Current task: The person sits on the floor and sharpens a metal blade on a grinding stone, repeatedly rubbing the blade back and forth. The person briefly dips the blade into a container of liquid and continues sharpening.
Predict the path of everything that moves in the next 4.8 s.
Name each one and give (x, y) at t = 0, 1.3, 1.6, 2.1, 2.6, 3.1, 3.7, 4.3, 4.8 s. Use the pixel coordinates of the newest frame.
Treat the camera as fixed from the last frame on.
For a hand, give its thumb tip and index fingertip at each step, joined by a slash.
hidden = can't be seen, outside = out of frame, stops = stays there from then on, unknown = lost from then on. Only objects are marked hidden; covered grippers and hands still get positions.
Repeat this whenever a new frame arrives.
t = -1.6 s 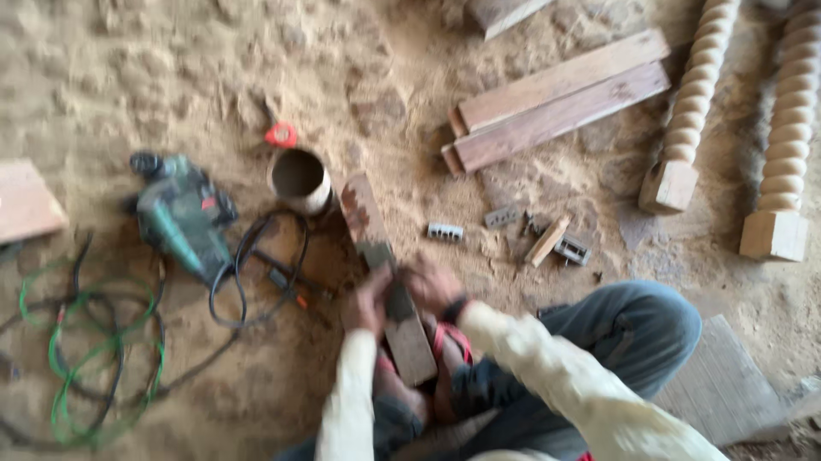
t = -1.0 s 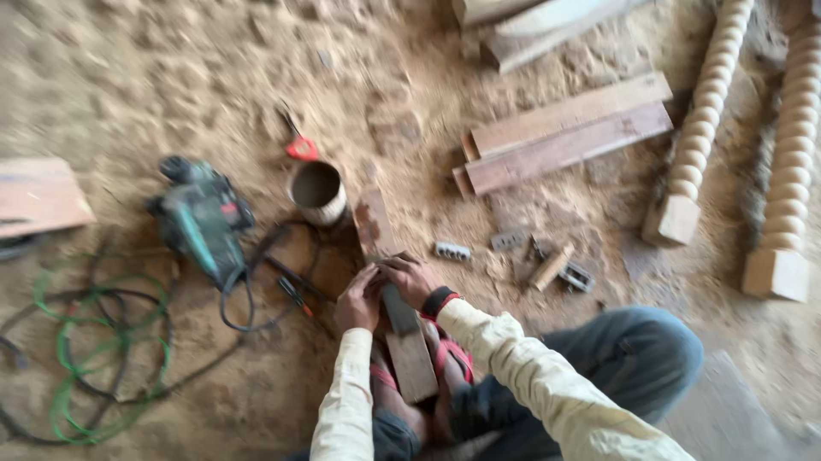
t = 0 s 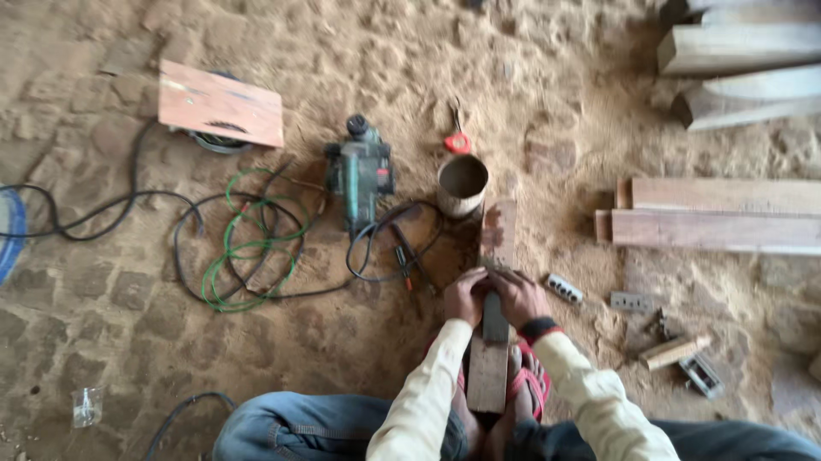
thin metal planer blade: (493, 269) (490, 322) (506, 299) (494, 266) (496, 253) (500, 259) (507, 265) (507, 306) (512, 298)
left hand: (482, 287)/(485, 276) (481, 325)/(483, 310) (487, 305)/(496, 298) (479, 276)/(484, 265) (478, 275)/(484, 258) (483, 275)/(485, 262) (492, 283)/(493, 273) (501, 323)/(503, 299) (501, 304)/(509, 294)
right hand: (504, 292)/(492, 278) (496, 322)/(485, 315) (510, 312)/(500, 301) (497, 278)/(489, 268) (498, 267)/(491, 262) (502, 276)/(493, 263) (510, 285)/(502, 275) (516, 324)/(509, 305) (522, 313)/(514, 300)

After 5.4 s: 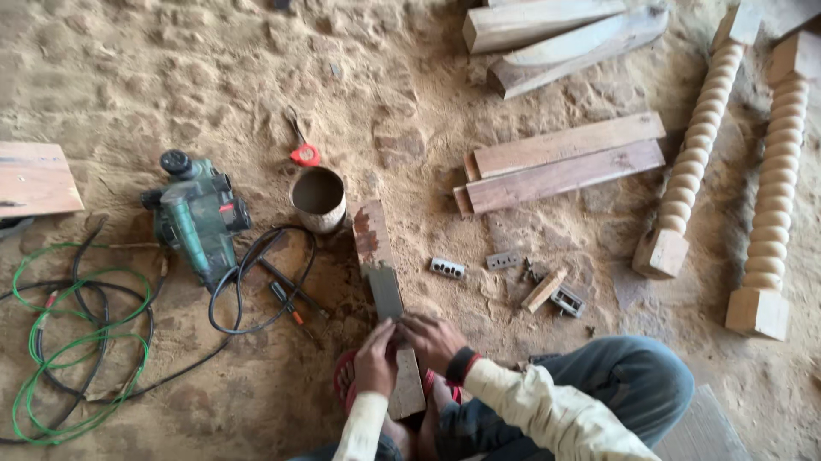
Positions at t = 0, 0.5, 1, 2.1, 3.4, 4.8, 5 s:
thin metal planer blade: (396, 321) (395, 322) (386, 320) (387, 310) (391, 287) (400, 273) (407, 312)
left hand: (388, 331)/(391, 311) (385, 330)/(388, 312) (377, 331)/(376, 316) (381, 318)/(379, 304) (374, 296)/(383, 287) (387, 289)/(395, 274) (388, 323)/(407, 306)
right hand: (414, 331)/(400, 317) (411, 328)/(398, 316) (399, 337)/(383, 320) (402, 332)/(388, 310) (410, 299)/(395, 287) (417, 284)/(405, 276) (423, 316)/(410, 309)

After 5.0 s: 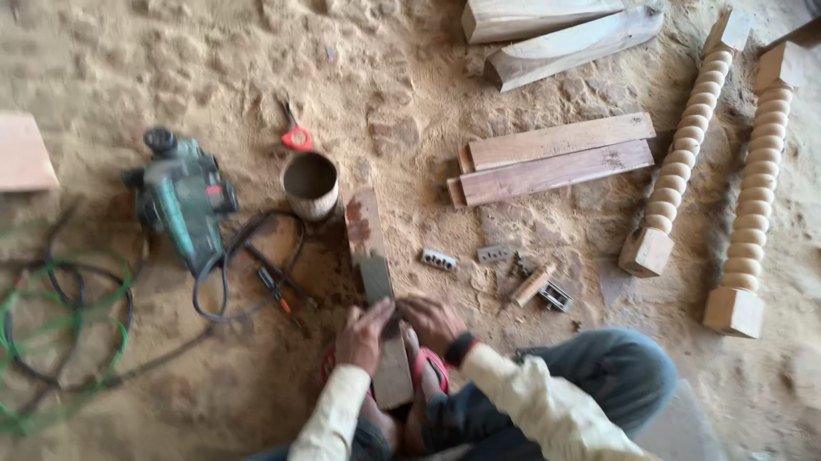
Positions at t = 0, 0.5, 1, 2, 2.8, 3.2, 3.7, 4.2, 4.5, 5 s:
thin metal planer blade: (393, 302) (395, 314) (395, 310) (390, 309) (370, 273) (378, 285) (381, 291) (382, 295) (382, 309) (382, 306)
left hand: (372, 313)/(392, 296) (376, 329)/(394, 305) (384, 310)/(372, 301) (371, 344)/(389, 313) (358, 302)/(362, 280) (375, 306)/(371, 294) (377, 309)/(375, 296) (371, 307)/(370, 297) (370, 326)/(368, 312) (374, 320)/(372, 305)
right hand: (409, 307)/(396, 300) (406, 320)/(398, 308) (407, 316)/(398, 308) (404, 325)/(395, 314) (384, 289)/(372, 281) (391, 303)/(378, 292) (395, 311)/(383, 299) (393, 311)/(380, 300) (390, 317)/(379, 311) (393, 320)/(380, 307)

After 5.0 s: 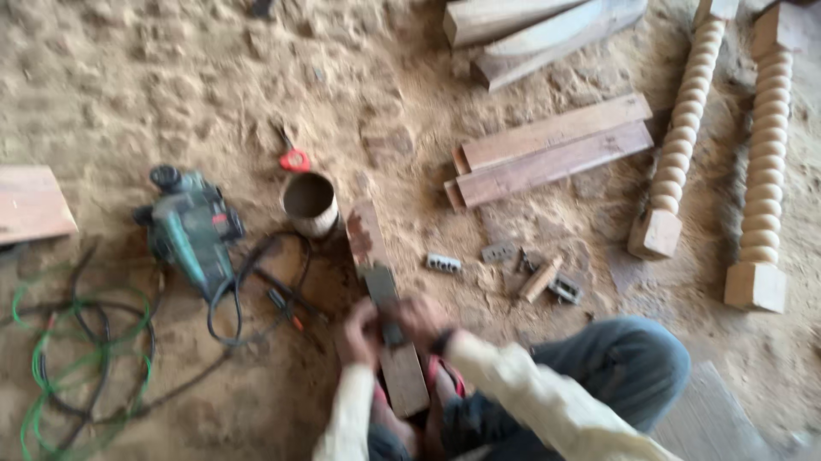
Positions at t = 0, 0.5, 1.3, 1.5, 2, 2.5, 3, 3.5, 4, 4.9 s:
thin metal planer blade: (384, 305) (382, 291) (374, 272) (386, 301) (388, 303) (384, 305) (387, 305) (393, 305) (386, 307) (386, 274)
left hand: (378, 319)/(374, 305) (378, 308)/(377, 295) (376, 287)/(368, 279) (368, 308)/(373, 298) (385, 322)/(380, 303) (366, 309)/(375, 300) (367, 308)/(380, 303) (387, 319)/(386, 305) (370, 310)/(379, 302) (384, 291)/(379, 280)
right hand: (396, 317)/(382, 305) (398, 308)/(384, 299) (392, 291)/(379, 279) (398, 308)/(384, 307) (401, 316)/(390, 316) (395, 309)/(382, 307) (397, 311)/(384, 305) (406, 312)/(395, 309) (400, 315)/(387, 309) (399, 285)/(388, 278)

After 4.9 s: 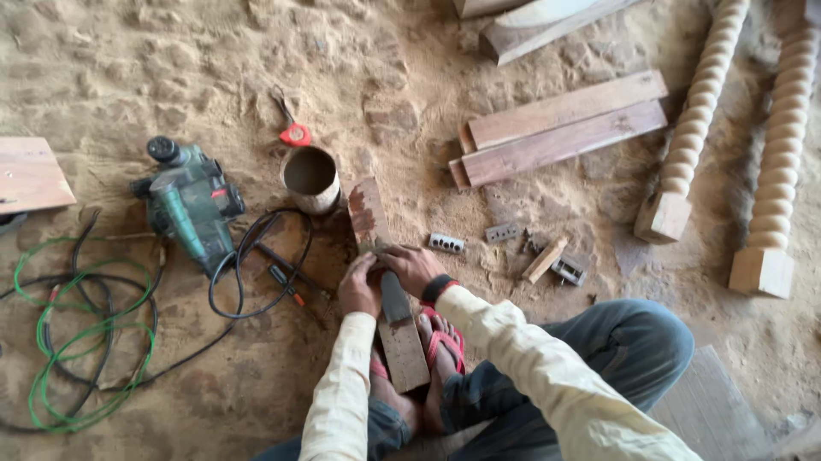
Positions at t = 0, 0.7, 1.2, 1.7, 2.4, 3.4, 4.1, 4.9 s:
thin metal planer blade: (377, 251) (384, 296) (383, 293) (384, 297) (370, 244) (375, 244) (390, 284) (381, 264)
left hand: (375, 268)/(370, 257) (374, 305)/(380, 290) (376, 307)/(378, 290) (380, 313)/(377, 296) (367, 265)/(367, 250) (369, 265)/(370, 245) (381, 304)/(388, 289) (374, 282)/(374, 267)
right hand: (390, 263)/(380, 255) (393, 303)/(384, 295) (398, 302)/(384, 291) (398, 308)/(386, 294) (388, 260)/(376, 249) (388, 256)/(377, 244) (402, 290)/(390, 283) (390, 274)/(383, 261)

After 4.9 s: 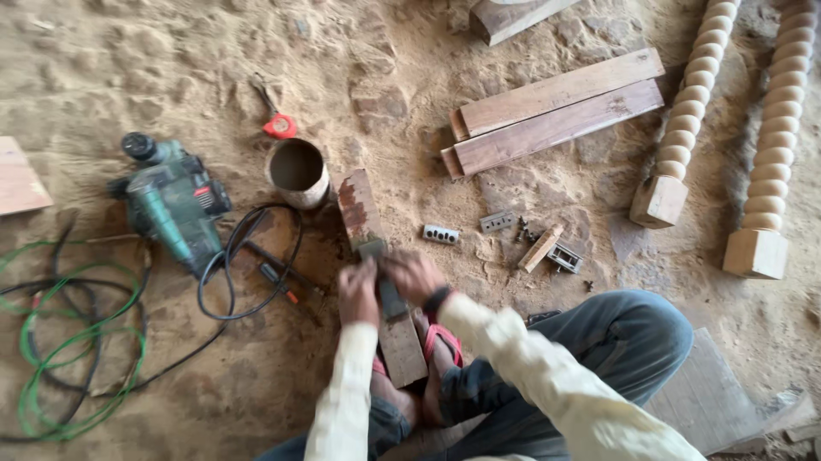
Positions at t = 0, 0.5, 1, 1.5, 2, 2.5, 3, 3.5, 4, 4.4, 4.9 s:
thin metal planer blade: (378, 259) (369, 240) (378, 267) (375, 257) (375, 248) (370, 242) (378, 253) (378, 253) (378, 239) (387, 279) (383, 284)
left hand: (372, 277)/(371, 262) (369, 263)/(367, 253) (367, 287)/(371, 268) (371, 284)/(373, 262) (370, 277)/(373, 257) (361, 272)/(367, 247) (362, 285)/(373, 259) (371, 281)/(376, 260) (367, 266)/(372, 244) (374, 302)/(381, 280) (371, 296)/(379, 276)
right hand: (388, 269)/(381, 256) (388, 260)/(381, 248) (389, 278)/(380, 265) (392, 279)/(383, 262) (390, 271)/(383, 257) (388, 257)/(376, 243) (394, 266)/(383, 253) (395, 278)/(385, 262) (394, 253)/(384, 242) (400, 298)/(389, 281) (395, 293)/(385, 280)

